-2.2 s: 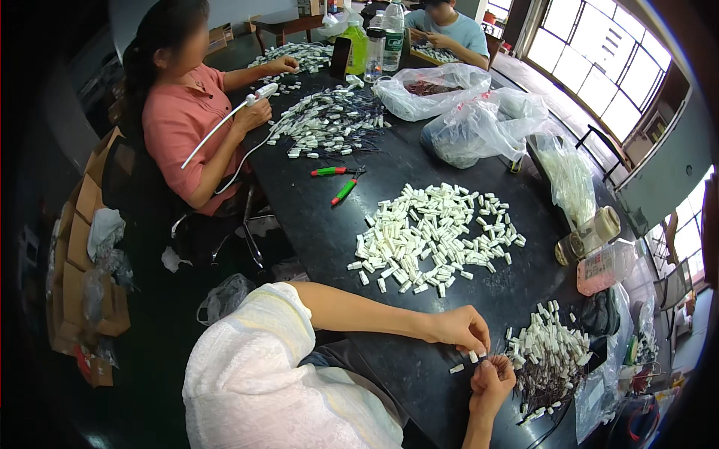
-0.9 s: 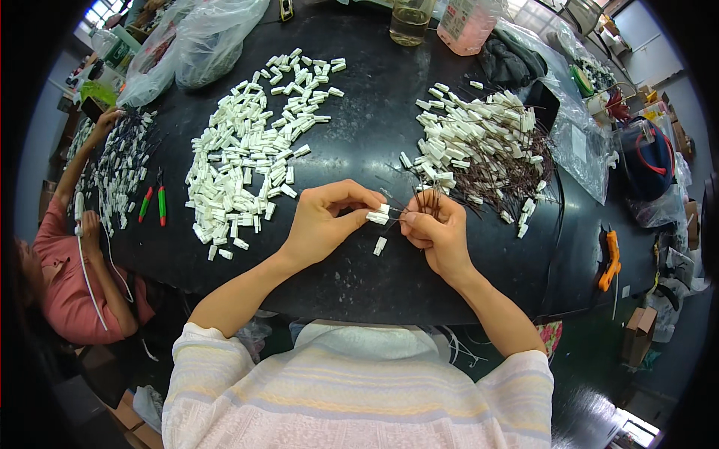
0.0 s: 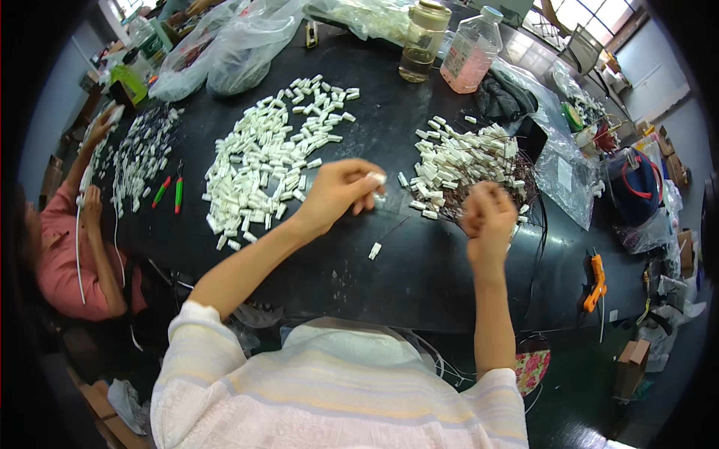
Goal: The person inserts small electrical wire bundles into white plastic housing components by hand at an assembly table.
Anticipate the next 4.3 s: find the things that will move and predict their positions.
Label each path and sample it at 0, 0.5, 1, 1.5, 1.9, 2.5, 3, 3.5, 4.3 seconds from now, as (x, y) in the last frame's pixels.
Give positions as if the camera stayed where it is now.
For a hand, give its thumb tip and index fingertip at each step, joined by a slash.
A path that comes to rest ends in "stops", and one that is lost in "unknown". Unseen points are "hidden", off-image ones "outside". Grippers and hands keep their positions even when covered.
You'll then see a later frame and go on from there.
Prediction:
bundle of brown wires: (483, 200) (499, 193) (421, 185) (436, 204) (419, 207) (394, 211) (395, 214) (404, 211) (418, 221)
handful of white plastic housings: hidden hidden hidden hidden (306, 138) (264, 126) (285, 146) (342, 202) (338, 215)
white plastic housing: (374, 250) (374, 250) (374, 250) (374, 250) (349, 252) hidden hidden hidden hidden
left hand: (383, 181)/(389, 180) (459, 187)/(474, 192) (410, 170)/(414, 174) (350, 138)/(346, 113) (327, 140)/(324, 129) (263, 103)/(273, 104) (280, 115)/(306, 121) (359, 182)/(367, 184) (353, 192)/(367, 192)
right hand: (477, 190)/(476, 191) (529, 170)/(515, 167) (440, 172)/(420, 171) (438, 198)/(425, 199) (376, 254)/(366, 247) (397, 217)/(391, 216) (392, 220)/(388, 217) (398, 214)/(398, 216) (395, 224)/(400, 227)

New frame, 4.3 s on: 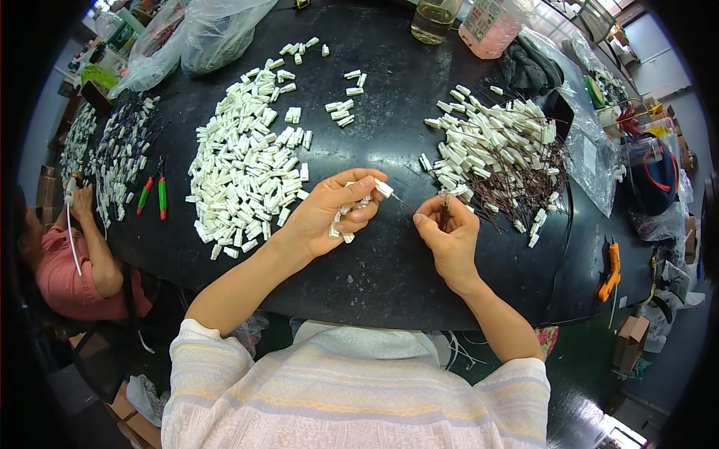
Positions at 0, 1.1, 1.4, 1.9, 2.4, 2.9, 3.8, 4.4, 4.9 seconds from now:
bundle of brown wires: (444, 213) (486, 176) (464, 188) (426, 209) (431, 206) (425, 211) (428, 213) (422, 212) (488, 175)
white plastic housing: (383, 189) (451, 154) hidden hidden hidden hidden hidden hidden hidden
white plastic housing: hidden hidden (372, 196) (381, 196) (388, 202) (394, 206) (381, 198) (389, 209) hidden
left hand: (368, 181)/(384, 180) (371, 198)/(390, 198) (369, 196)/(384, 195) (375, 185)/(386, 193) (379, 193)/(391, 199) (386, 204)/(395, 206) (374, 187)/(382, 190) (386, 201)/(385, 202) (366, 185)/(388, 189)
right hand: (417, 216)/(423, 219) (480, 178)/(472, 173) (485, 187)/(485, 171) (409, 217)/(413, 218) (412, 216)/(418, 219) (408, 216)/(409, 216) (411, 219)/(415, 219) (407, 219)/(413, 219) (480, 177)/(475, 171)

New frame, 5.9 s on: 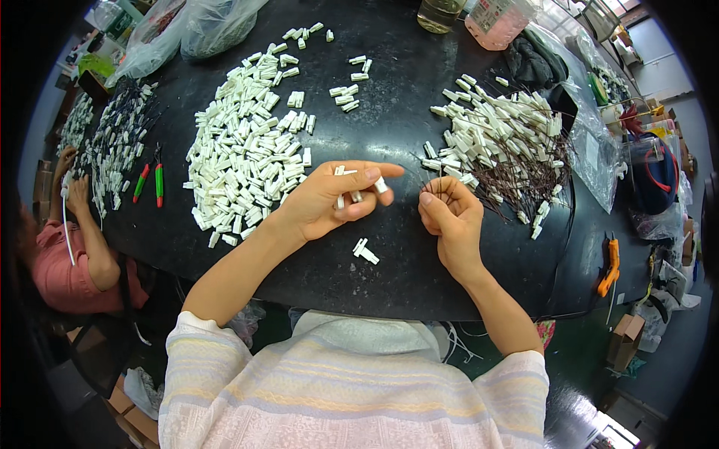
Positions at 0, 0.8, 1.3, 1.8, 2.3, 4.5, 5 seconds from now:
bundle of brown wires: (435, 190) (438, 195) (427, 201) (457, 177) (429, 195) (432, 201) (413, 206)
white plastic housing: (380, 184) (381, 187) (388, 207) (437, 188) hidden hidden hidden
white plastic housing: hidden hidden hidden (374, 183) (376, 178) (377, 167) (369, 198)
left hand: (376, 171)/(396, 173) (385, 202)/(393, 188) (385, 212)/(398, 196) (377, 176)/(395, 171) (373, 164)/(392, 182) (371, 165)/(388, 172) (373, 160)/(372, 181)
right hand: (424, 196)/(423, 195) (417, 203)/(423, 205) (410, 212)/(414, 213) (455, 175)/(447, 175) (427, 202)/(423, 197) (421, 209)/(423, 209) (398, 215)/(404, 218)

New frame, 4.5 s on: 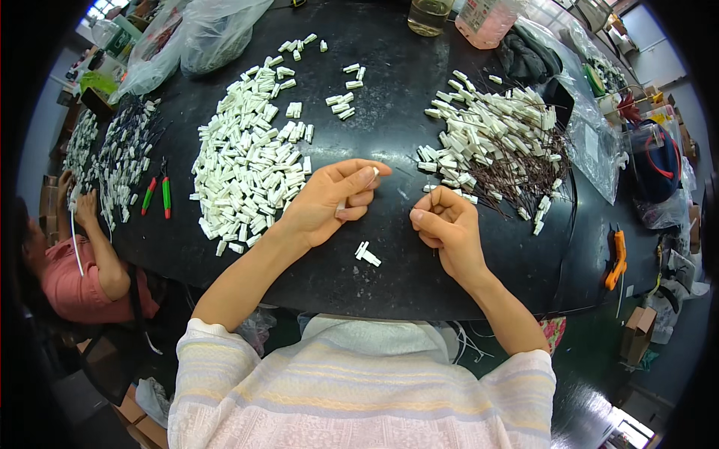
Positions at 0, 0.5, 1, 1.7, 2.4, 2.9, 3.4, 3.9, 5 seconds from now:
bundle of brown wires: (430, 202) (411, 208) (411, 207) (422, 196) (416, 199) (410, 201) (408, 208) (414, 199) hidden
handful of white plastic housings: (343, 205) (351, 209) (370, 191) (362, 209) (360, 193) (349, 205) hidden hidden hidden
white plastic housing: (374, 172) (368, 202) (382, 191) (399, 178) hidden hidden hidden hidden hidden
white plastic housing: hidden hidden hidden hidden (375, 183) (373, 186) (381, 194) (393, 204) hidden
left hand: (368, 170)/(385, 175) (370, 165)/(369, 186) (390, 188)/(385, 191) (381, 183)/(393, 186) (369, 185)/(391, 171) (373, 173)/(384, 184) (380, 181)/(390, 190) (388, 198)/(392, 199) (371, 178)/(392, 175)
right hand: (419, 211)/(422, 210) (397, 217)/(403, 220) (398, 211)/(401, 214) (419, 194)/(414, 196) (422, 204)/(405, 199) (416, 206)/(413, 209) (411, 214)/(414, 216) (416, 203)/(412, 204) (459, 194)/(456, 174)

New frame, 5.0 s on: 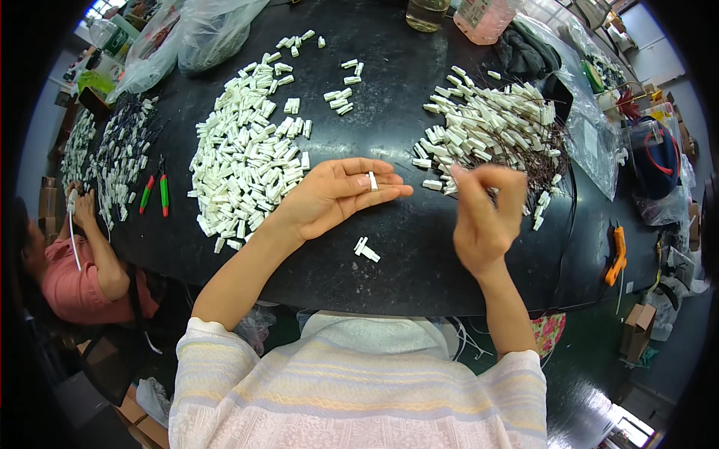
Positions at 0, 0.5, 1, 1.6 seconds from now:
white plastic housing: (372, 181) (382, 182) (387, 197) hidden
left hand: (371, 173)/(393, 169) (375, 170)/(384, 175) (383, 184)/(391, 187) (390, 196)/(390, 174)
right hand: (461, 189)/(458, 168) (407, 208)/(410, 210) (406, 213)/(409, 218) (488, 157)/(494, 138)

